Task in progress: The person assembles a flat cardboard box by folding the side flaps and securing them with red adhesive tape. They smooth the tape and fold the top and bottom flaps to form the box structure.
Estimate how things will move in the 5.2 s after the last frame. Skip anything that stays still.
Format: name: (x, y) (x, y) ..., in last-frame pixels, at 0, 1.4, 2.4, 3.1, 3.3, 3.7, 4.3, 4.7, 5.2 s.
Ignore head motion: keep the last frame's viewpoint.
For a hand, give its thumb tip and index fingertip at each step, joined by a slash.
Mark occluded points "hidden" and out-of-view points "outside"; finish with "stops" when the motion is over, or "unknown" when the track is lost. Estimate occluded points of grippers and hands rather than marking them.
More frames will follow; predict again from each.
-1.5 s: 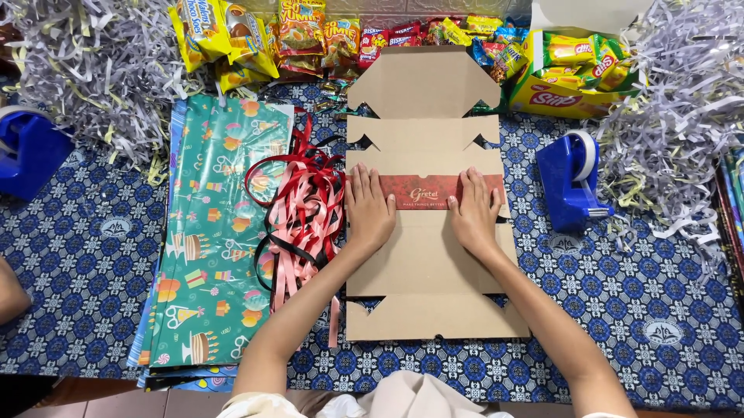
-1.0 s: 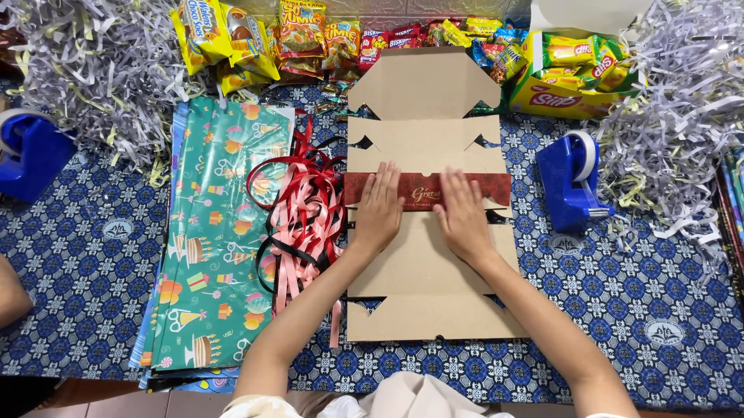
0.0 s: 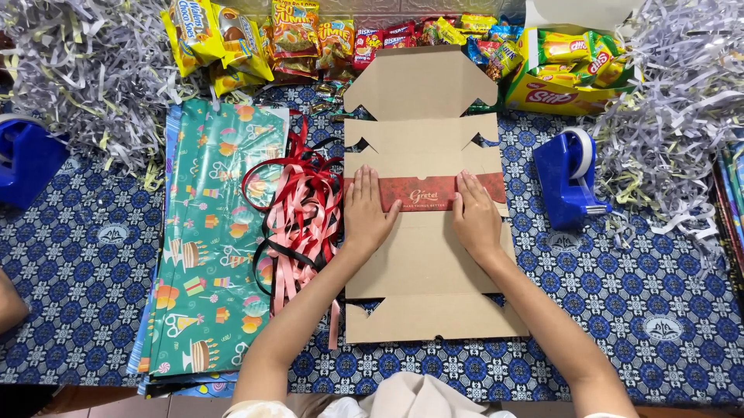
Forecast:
left hand: (400, 202)/(374, 172) (417, 231)/(427, 219) (394, 230)/(406, 217) (420, 250)/(441, 226) (429, 253)/(438, 225) (433, 254)/(446, 232) (441, 262)/(451, 236) (442, 262)/(454, 234) (444, 263)/(441, 217)
right hand: (457, 196)/(457, 176) (462, 236)/(452, 229) (469, 234)/(461, 224) (459, 236)/(455, 229) (487, 236)/(485, 214) (495, 238)/(497, 215) (487, 233)/(512, 202) (472, 233)/(494, 200) (457, 235)/(453, 226)

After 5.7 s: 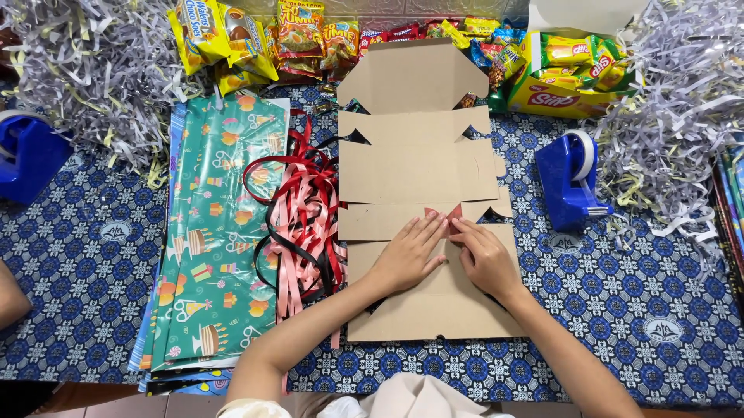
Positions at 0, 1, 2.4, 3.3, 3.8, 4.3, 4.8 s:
right hand: (462, 243)/(451, 238) (471, 243)/(454, 234) (452, 242)/(456, 215) (459, 257)/(461, 231) (450, 231)/(458, 206) (444, 241)/(452, 210) (444, 254)/(451, 221)

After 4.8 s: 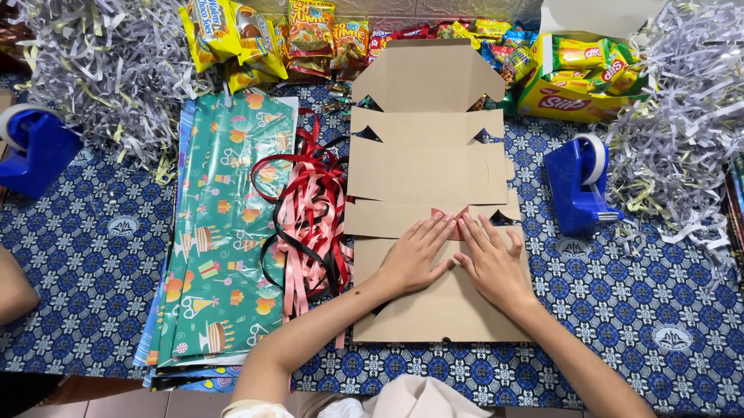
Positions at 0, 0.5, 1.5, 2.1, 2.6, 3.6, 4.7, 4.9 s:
right hand: (453, 255)/(460, 222) (456, 266)/(461, 236) (454, 244)/(458, 216) (451, 255)/(459, 224) (451, 266)/(460, 229) (456, 264)/(463, 241) (472, 252)/(491, 234) (470, 250)/(469, 227)

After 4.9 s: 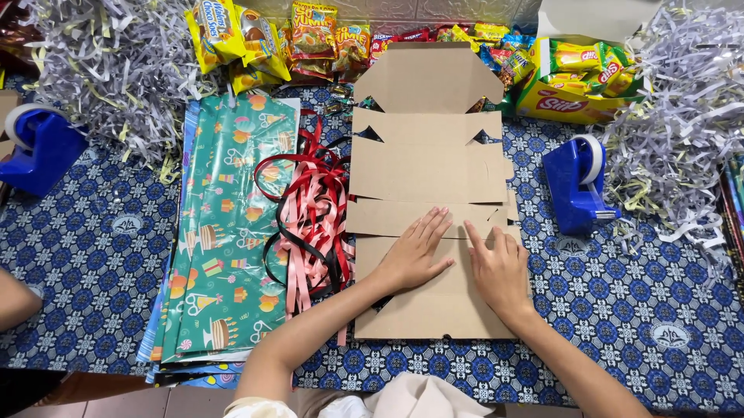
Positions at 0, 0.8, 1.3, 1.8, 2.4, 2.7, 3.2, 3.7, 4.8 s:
left hand: (453, 264)/(453, 221) (399, 232)/(391, 222) (364, 230)/(355, 212) (404, 253)/(404, 222) (409, 256)/(407, 233) (411, 261)/(408, 234) (408, 259)/(392, 217) stops
right hand: (470, 248)/(469, 225) (447, 244)/(465, 225) (447, 245)/(464, 225) (447, 244)/(465, 223) (449, 243)/(465, 220) (434, 242)/(443, 213) (409, 260)/(410, 225) stops

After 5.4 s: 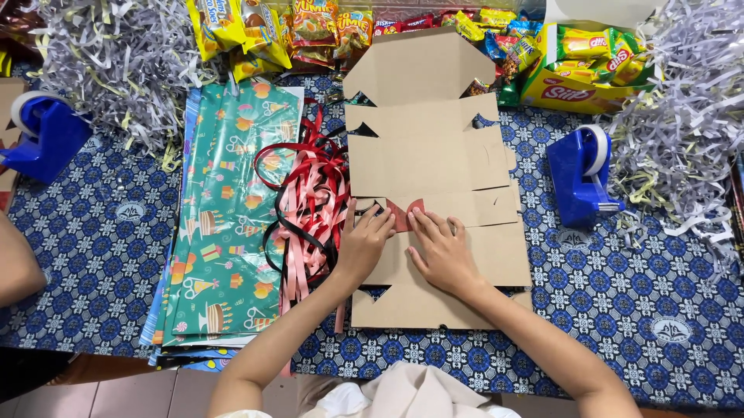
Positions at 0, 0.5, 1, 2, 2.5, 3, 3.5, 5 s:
left hand: (394, 229)/(391, 216) (394, 229)/(389, 223) (397, 248)/(393, 227) (398, 252)/(393, 228) (398, 257)/(392, 229) (400, 260)/(393, 231) (394, 250)/(395, 227) (386, 190)/(395, 169)
right hand: (409, 249)/(408, 217) (410, 249)/(407, 216) (411, 250)/(399, 221) (408, 231)/(404, 229) (398, 226)/(410, 227) (398, 221)/(394, 215) (396, 217)/(389, 195) (388, 237)/(384, 223)

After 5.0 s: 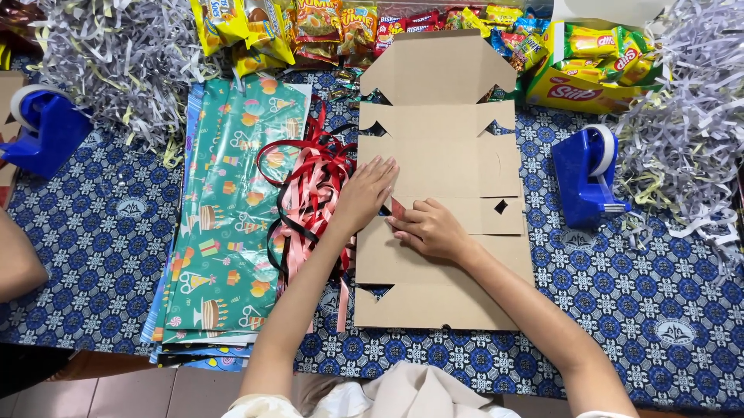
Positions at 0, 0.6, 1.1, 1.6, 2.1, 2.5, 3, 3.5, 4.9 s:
left hand: (390, 189)/(400, 167) (390, 190)/(399, 169) (388, 178)/(398, 172) (400, 166)/(398, 169) (450, 170)/(444, 151) (449, 172)/(446, 148) (451, 171)/(445, 148) (455, 176)/(449, 150) (458, 181)/(455, 147)
right hand: (393, 236)/(388, 222) (455, 196)/(432, 203) (409, 231)/(391, 219) (402, 236)/(390, 224) (409, 224)/(418, 229) (451, 180)/(440, 198) (512, 170)/(515, 153) (514, 176)/(540, 148) (470, 177)/(459, 168)

